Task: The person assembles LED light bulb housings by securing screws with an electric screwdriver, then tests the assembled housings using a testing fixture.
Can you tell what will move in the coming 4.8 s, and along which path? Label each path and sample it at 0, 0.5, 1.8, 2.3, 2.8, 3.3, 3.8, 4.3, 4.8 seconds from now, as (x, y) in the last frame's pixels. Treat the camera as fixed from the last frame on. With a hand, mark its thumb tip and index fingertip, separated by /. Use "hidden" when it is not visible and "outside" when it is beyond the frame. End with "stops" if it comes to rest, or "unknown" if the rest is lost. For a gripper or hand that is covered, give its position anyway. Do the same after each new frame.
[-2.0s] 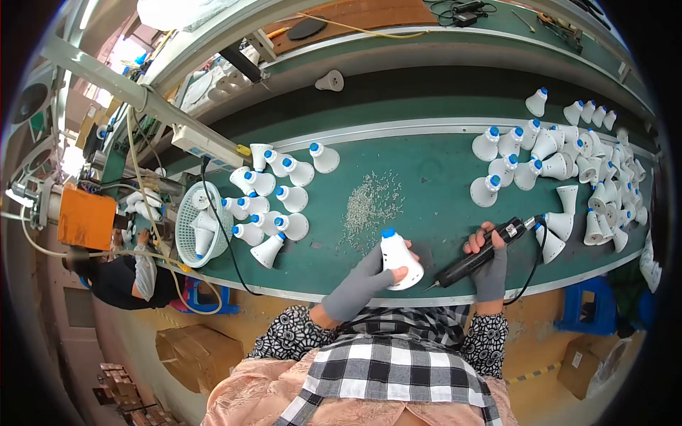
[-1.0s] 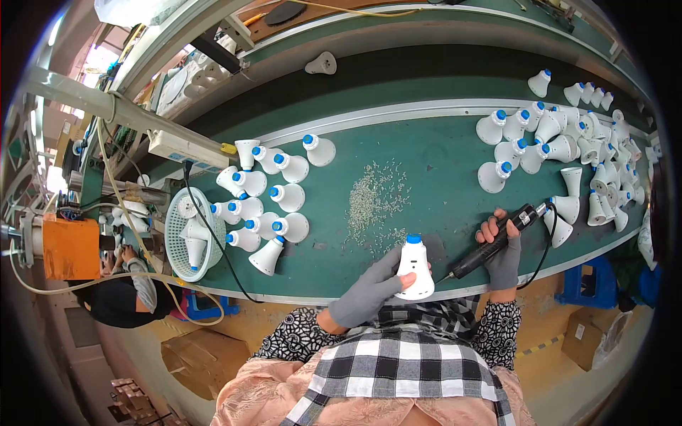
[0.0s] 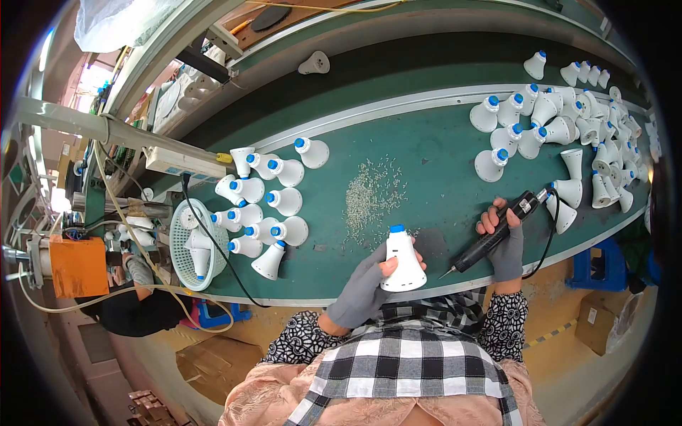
black electric screwdriver: (496, 233) (495, 233) hidden hidden hidden hidden (479, 247) (481, 245) (485, 242)
white bulb housing with blue cap: (402, 260) (391, 252) hidden (145, 317) (168, 301) (171, 293) (193, 262) (209, 248) (218, 244)
left hand: (398, 259)/(414, 242) (381, 249)/(403, 237) unknown

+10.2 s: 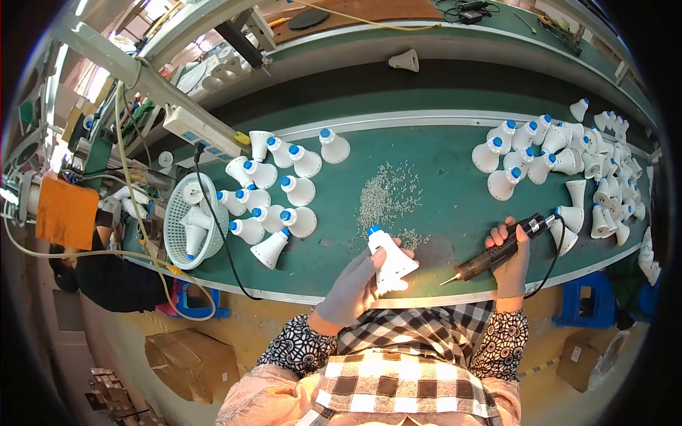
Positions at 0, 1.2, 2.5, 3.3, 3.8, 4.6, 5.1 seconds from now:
white bulb housing with blue cap: (391, 259) (364, 237) (333, 240) (164, 297) (146, 278) (140, 257) (104, 267)
left hand: (383, 250)/(400, 243) (351, 230)/(368, 225) (322, 236)/(330, 230) (151, 297)/(158, 286) (138, 271)/(143, 273) (149, 260)/(140, 267) (195, 316)/(191, 313)
right hand: (519, 228)/(509, 221) (520, 226)/(509, 220) (520, 226)/(508, 219) (514, 218)/(504, 214) (403, 200)/(393, 199) (379, 192)/(373, 192) (414, 199)/(405, 197)

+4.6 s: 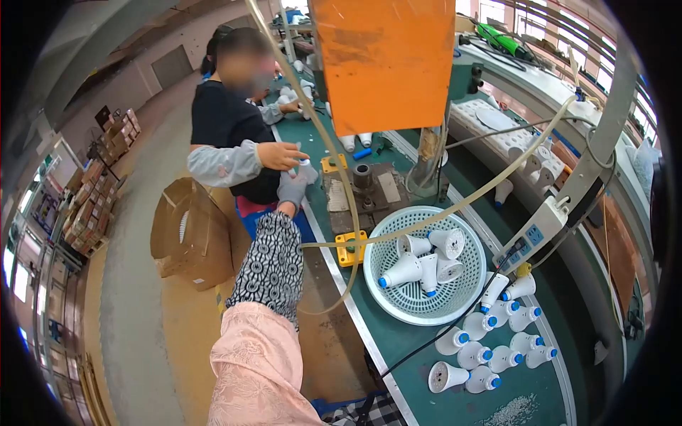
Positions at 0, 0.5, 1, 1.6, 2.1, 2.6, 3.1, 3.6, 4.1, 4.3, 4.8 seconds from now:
white bulb housing: (601, 351) (601, 351) (601, 351) (601, 351) (601, 351) (601, 351) (601, 351) (601, 351) (598, 359) (611, 376) (586, 390)
left hand: (305, 181)/(288, 170) (335, 356)/(336, 350) unknown
right hand: (525, 418)/(521, 410) outside unknown

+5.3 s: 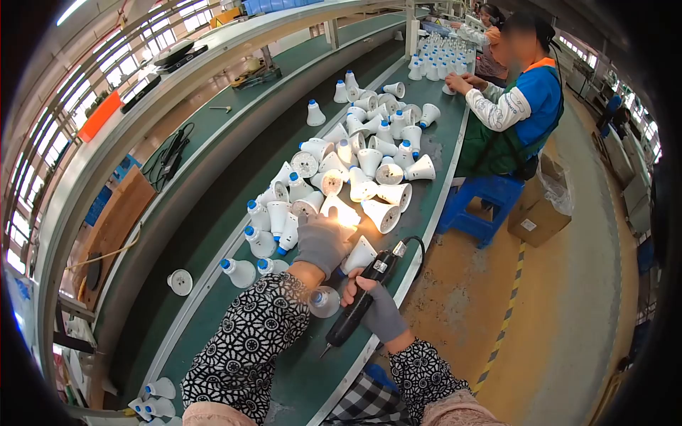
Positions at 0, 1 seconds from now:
white bulb housing with blue cap: (343, 222) (232, 374)
left hand: (352, 235)/(333, 212) (220, 385)/(218, 354)

